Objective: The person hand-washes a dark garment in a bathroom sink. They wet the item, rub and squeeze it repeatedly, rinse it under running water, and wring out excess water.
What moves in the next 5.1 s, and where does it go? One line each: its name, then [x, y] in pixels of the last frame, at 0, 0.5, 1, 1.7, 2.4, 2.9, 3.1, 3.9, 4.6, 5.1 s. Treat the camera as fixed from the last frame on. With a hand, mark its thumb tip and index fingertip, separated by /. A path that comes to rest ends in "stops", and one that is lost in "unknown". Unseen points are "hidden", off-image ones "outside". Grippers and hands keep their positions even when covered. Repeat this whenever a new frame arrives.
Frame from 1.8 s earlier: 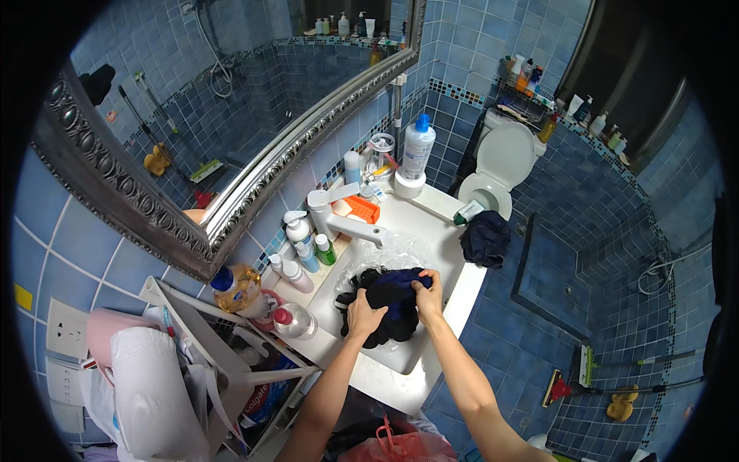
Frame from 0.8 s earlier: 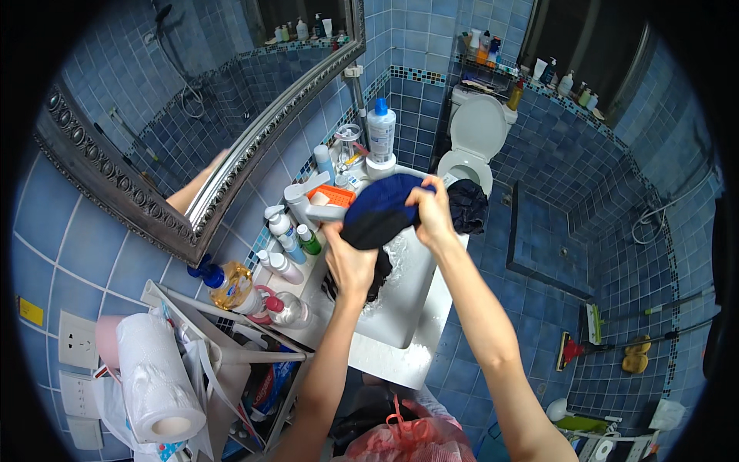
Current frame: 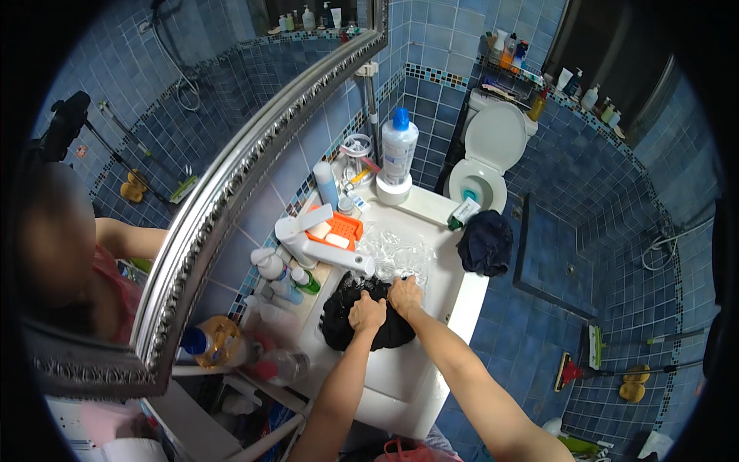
black and navy garment with white stripes: [365, 310] [374, 313] [395, 272] [373, 312] [367, 317] [387, 321] [401, 328] [387, 312] [406, 304] [419, 303]
left hand: [382, 300]/[367, 296] [384, 314]/[361, 302] [351, 271]/[332, 246] [362, 313]/[336, 289] [384, 305]/[369, 301] [406, 335]/[375, 295] [426, 340]/[396, 281] [371, 315]/[392, 300] [347, 314]/[379, 314] [375, 364]/[322, 303]
right hand: [394, 287]/[397, 283] [409, 286]/[424, 273] [463, 201]/[479, 172] [404, 265]/[417, 243] [400, 277]/[404, 275] [427, 277]/[427, 268] [430, 291]/[428, 274] [366, 343]/[409, 307] [424, 295]/[439, 272] [455, 266]/[467, 236]

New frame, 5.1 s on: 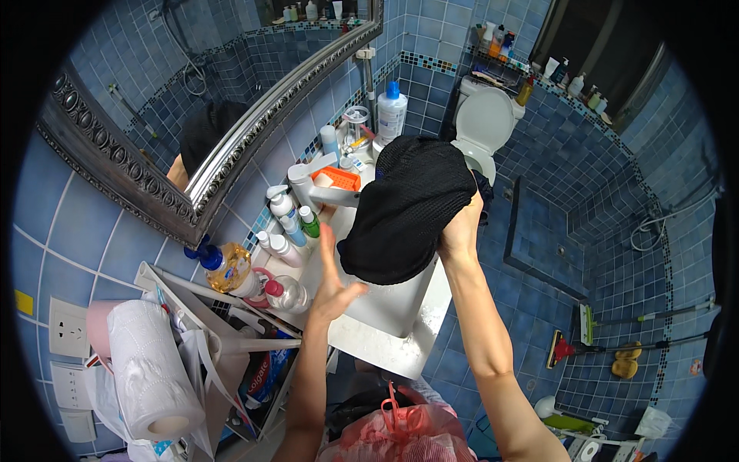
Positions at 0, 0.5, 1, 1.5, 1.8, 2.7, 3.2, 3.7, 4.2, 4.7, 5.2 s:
black and navy garment with white stripes: [406, 210] [391, 235] [403, 228] [396, 236] [384, 245] [387, 254] [390, 269] [388, 267] [387, 271] [388, 274] [392, 264]
left hand: [372, 279]/[327, 227] [395, 271]/[389, 241] [374, 253]/[369, 236] [366, 265]/[351, 245] [353, 247]/[344, 232] [383, 232]/[380, 222] [389, 255]/[369, 207] [386, 239]/[386, 231] [413, 248]/[405, 207] [408, 236]/[399, 229] [415, 213]/[393, 203]
right hand: [433, 178]/[441, 159] [407, 207]/[391, 199] [429, 205]/[422, 196] [424, 213]/[427, 199] [421, 234]/[425, 220] [388, 256]/[392, 236] [402, 265]/[396, 258] [401, 288]/[397, 218] [386, 272]/[381, 260] [385, 265]/[388, 266] [387, 269]/[396, 249]

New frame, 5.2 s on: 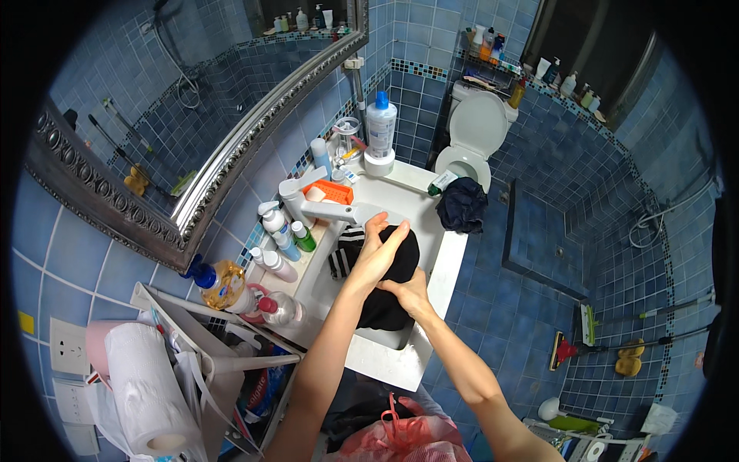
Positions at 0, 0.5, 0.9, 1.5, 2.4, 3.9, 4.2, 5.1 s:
black and navy garment with white stripes: [383, 277] [404, 217] [390, 227] [407, 249] [406, 270] [417, 269] [400, 277] [398, 271]
left hand: [404, 225]/[382, 215] [419, 277]/[404, 227] [404, 261]/[397, 235] [405, 295]/[373, 256] [406, 293]/[393, 273] [381, 242]/[384, 237] [369, 246]/[376, 252] [349, 247]/[371, 250]
right hand: [379, 282]/[387, 261] [399, 229]/[388, 202] [391, 204]/[387, 207] [436, 220]/[415, 219] [398, 260]/[396, 255] [436, 232]/[420, 235] [420, 245]/[400, 248] [428, 251]/[402, 249]

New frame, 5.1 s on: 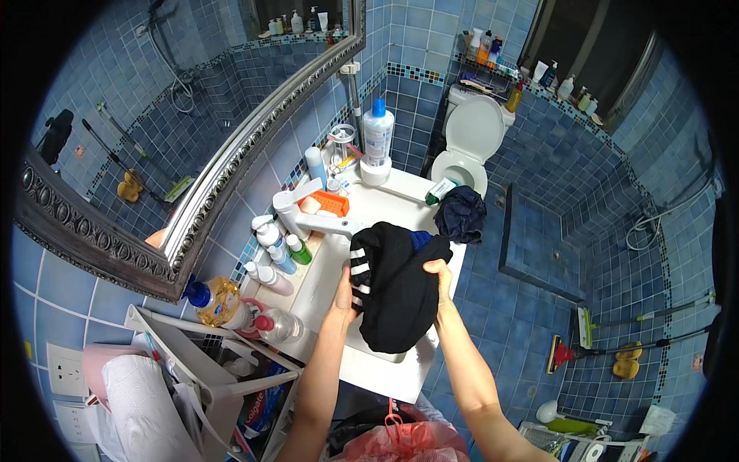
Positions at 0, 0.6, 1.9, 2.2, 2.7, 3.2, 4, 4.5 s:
black and navy garment with white stripes: [397, 284] [391, 287] [393, 288] [388, 282] [376, 271] [365, 274] [369, 284] [377, 279]
left hand: [348, 260]/[370, 262] [373, 275]/[368, 264] [384, 300]/[373, 275] [377, 292]/[365, 268] [360, 300]/[356, 265] [346, 293]/[356, 266] [344, 285]/[362, 266] [355, 289]/[372, 264]
right hand: [429, 265]/[402, 262] [397, 278]/[401, 278] [453, 247]/[421, 259] [456, 250]/[453, 283] [406, 267]/[372, 266] [383, 276]/[372, 265] [400, 264]/[379, 255] [431, 250]/[411, 232]

